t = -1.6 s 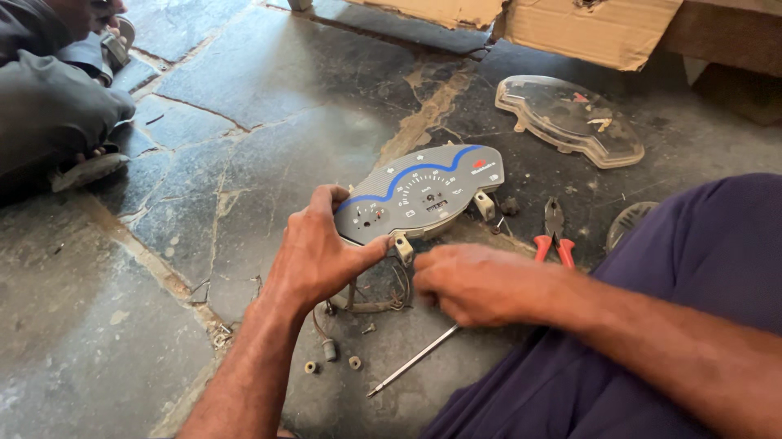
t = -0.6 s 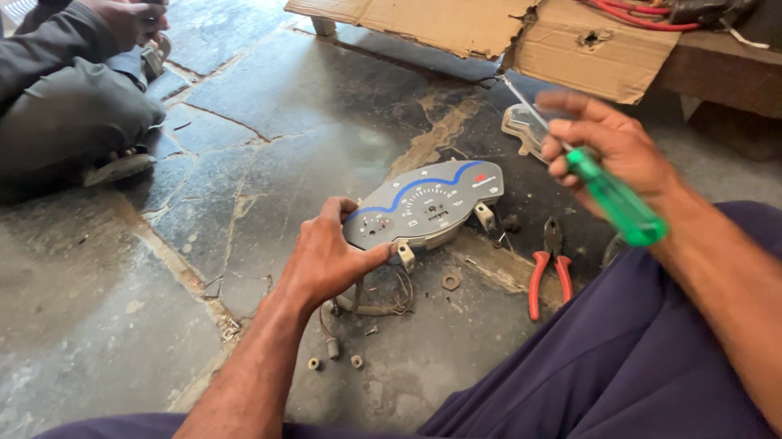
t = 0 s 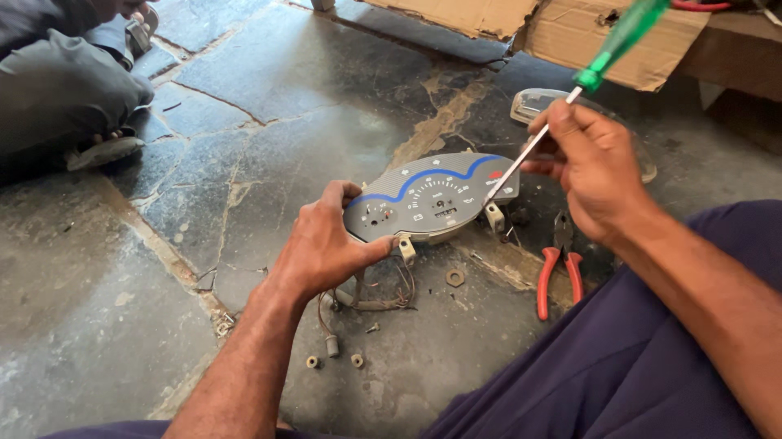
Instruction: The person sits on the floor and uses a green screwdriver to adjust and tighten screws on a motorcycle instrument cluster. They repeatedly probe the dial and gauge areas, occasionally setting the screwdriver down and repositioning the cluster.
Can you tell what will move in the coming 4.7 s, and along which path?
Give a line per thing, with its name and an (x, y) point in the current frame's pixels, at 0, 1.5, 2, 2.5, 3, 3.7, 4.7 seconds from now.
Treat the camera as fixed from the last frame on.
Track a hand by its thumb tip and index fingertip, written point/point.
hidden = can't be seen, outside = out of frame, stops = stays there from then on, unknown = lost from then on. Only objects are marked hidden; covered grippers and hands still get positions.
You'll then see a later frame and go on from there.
green-handled screwdriver: (580, 89) (530, 109) (524, 98) (524, 100) (520, 96) (513, 108) (506, 113)
grey and blue instrument cluster dial face: (430, 195) (430, 195) (431, 193) (431, 194) (434, 196) (428, 211) (420, 222)
white instrument cluster housing: (440, 233) (440, 233) (441, 232) (441, 232) (445, 234) (443, 253) (434, 262)
left hand: (386, 241)/(352, 189) (388, 242)/(354, 187) (392, 241)/(353, 184) (390, 241)/(355, 184) (401, 242)/(359, 187) (399, 256)/(350, 203) (382, 264)/(346, 214)
right hand: (558, 104)/(534, 125) (495, 138)/(487, 139) (486, 134)/(485, 134) (477, 138)/(491, 136) (464, 153)/(485, 145) (466, 163)/(467, 175) (446, 174)/(459, 191)

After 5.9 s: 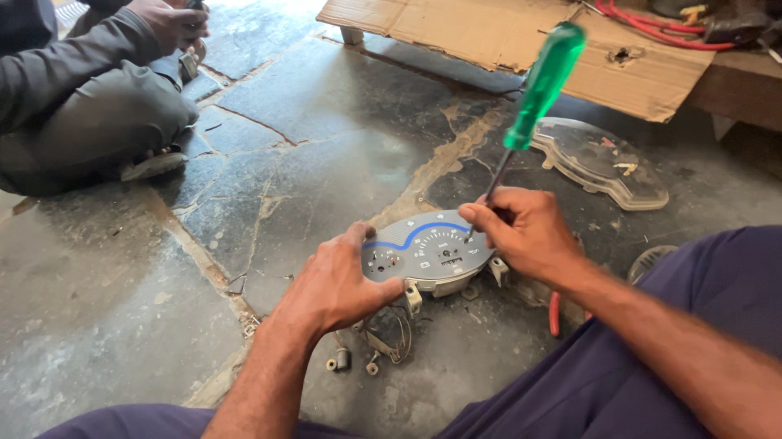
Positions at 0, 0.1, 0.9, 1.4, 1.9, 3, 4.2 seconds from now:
green-handled screwdriver: (519, 134) (519, 140) (454, 346) stops
right hand: (463, 214)/(473, 226) (477, 234)/(486, 246) (469, 258)/(468, 247) (471, 263)/(461, 248) (467, 295)/(451, 250) (461, 268)/(456, 257) (463, 247)/(461, 241)

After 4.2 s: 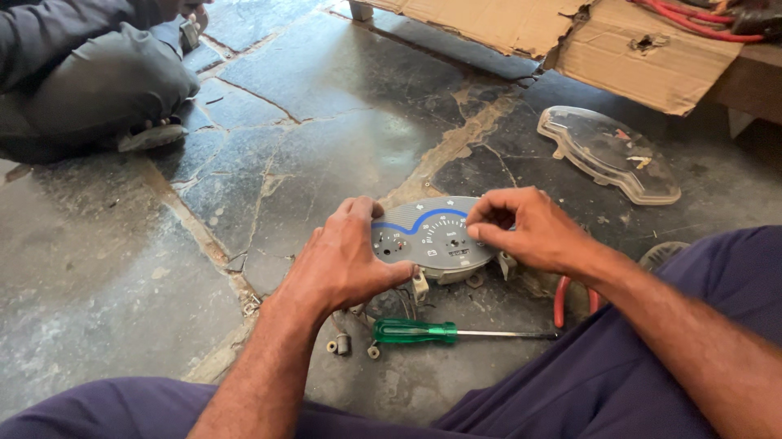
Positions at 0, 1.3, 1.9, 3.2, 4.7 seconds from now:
left hand: (408, 271)/(372, 214) (409, 269)/(374, 214) (415, 260)/(386, 206) stops

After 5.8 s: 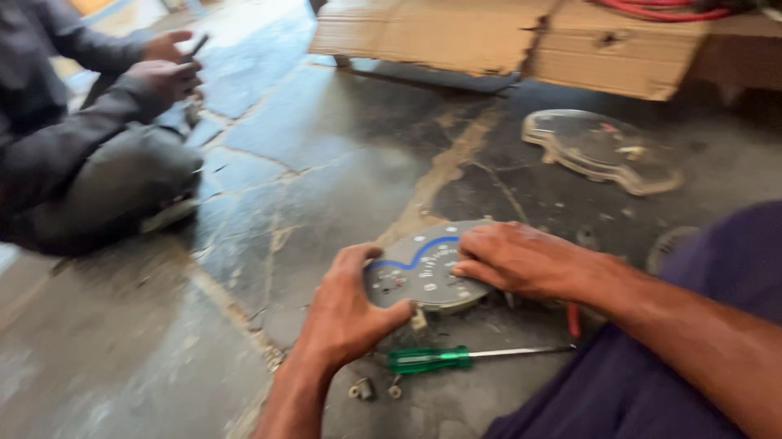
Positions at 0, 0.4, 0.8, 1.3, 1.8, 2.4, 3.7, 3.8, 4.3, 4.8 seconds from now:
grey and blue instrument cluster dial face: (437, 263) (437, 261) (432, 251) (429, 245) (434, 246) (430, 246) (433, 245) (433, 244) (428, 238) (425, 238)
white instrument cluster housing: (450, 306) (446, 315) (440, 306) (429, 314) stops
left hand: (405, 303)/(371, 247) (408, 301)/(370, 251) (408, 288)/(361, 247) (406, 286)/(359, 246) (416, 290)/(365, 242) (417, 289)/(362, 242) (414, 293)/(363, 245) (413, 290)/(363, 243) (410, 277)/(356, 243) (399, 258)/(367, 253)
right hand: (459, 272)/(472, 265) (470, 252)/(465, 243) (474, 247)/(468, 234) (466, 267)/(461, 239) (475, 277)/(470, 246) (474, 275)/(462, 246) (479, 273)/(467, 237) (479, 271)/(469, 236) (472, 255)/(467, 231) (466, 241)/(464, 224)

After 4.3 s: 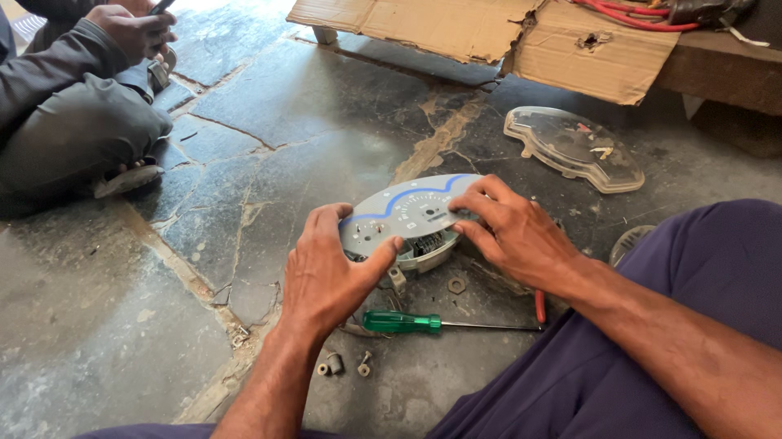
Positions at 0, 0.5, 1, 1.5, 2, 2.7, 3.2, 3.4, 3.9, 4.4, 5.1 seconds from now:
grey and blue instrument cluster dial face: (415, 209) (412, 208) (411, 207) (412, 215) (412, 219) stops
left hand: (394, 244)/(342, 209) (386, 224)/(352, 221) (391, 229)/(352, 224) (388, 253)/(342, 217) (386, 265)/(340, 220) (385, 270)/(343, 220) (383, 273)/(344, 222) (384, 272)/(345, 221) (386, 275)/(340, 214) (388, 274)/(342, 230) (394, 266)/(345, 215)
right hand: (457, 228)/(453, 205) (453, 213)/(451, 198) (454, 210)/(451, 197) (451, 233)/(445, 214) (450, 249)/(442, 227) (450, 254)/(439, 229) (440, 262)/(429, 228) (440, 261)/(428, 226) (444, 260)/(431, 231) stops

